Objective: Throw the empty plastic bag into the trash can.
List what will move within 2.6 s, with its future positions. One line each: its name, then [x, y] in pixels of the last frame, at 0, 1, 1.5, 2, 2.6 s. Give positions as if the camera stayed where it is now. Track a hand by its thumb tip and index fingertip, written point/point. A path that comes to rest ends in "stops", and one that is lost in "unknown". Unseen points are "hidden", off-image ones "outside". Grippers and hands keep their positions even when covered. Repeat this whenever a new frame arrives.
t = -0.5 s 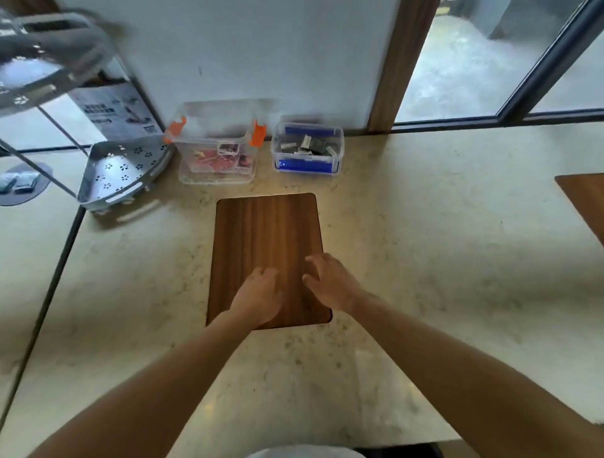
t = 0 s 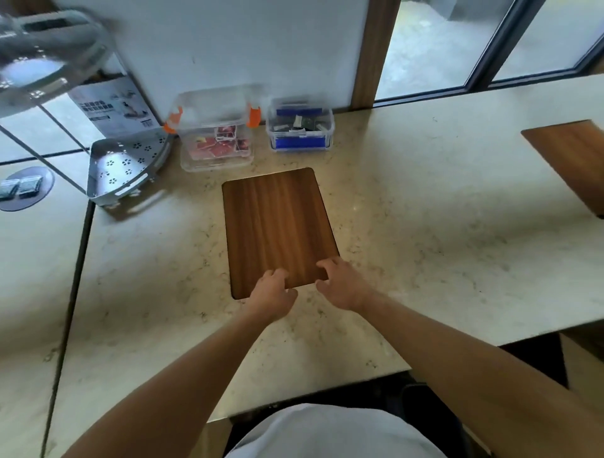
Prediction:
small clear plastic bag: hidden [438, 403] outside [436, 456] [434, 438]
left hand: [295, 288]/[287, 273] [433, 390]/[432, 372] outside [422, 431]/[421, 436] [424, 421]/[422, 412]
right hand: [319, 280]/[322, 264] [450, 418]/[461, 410] outside outside outside

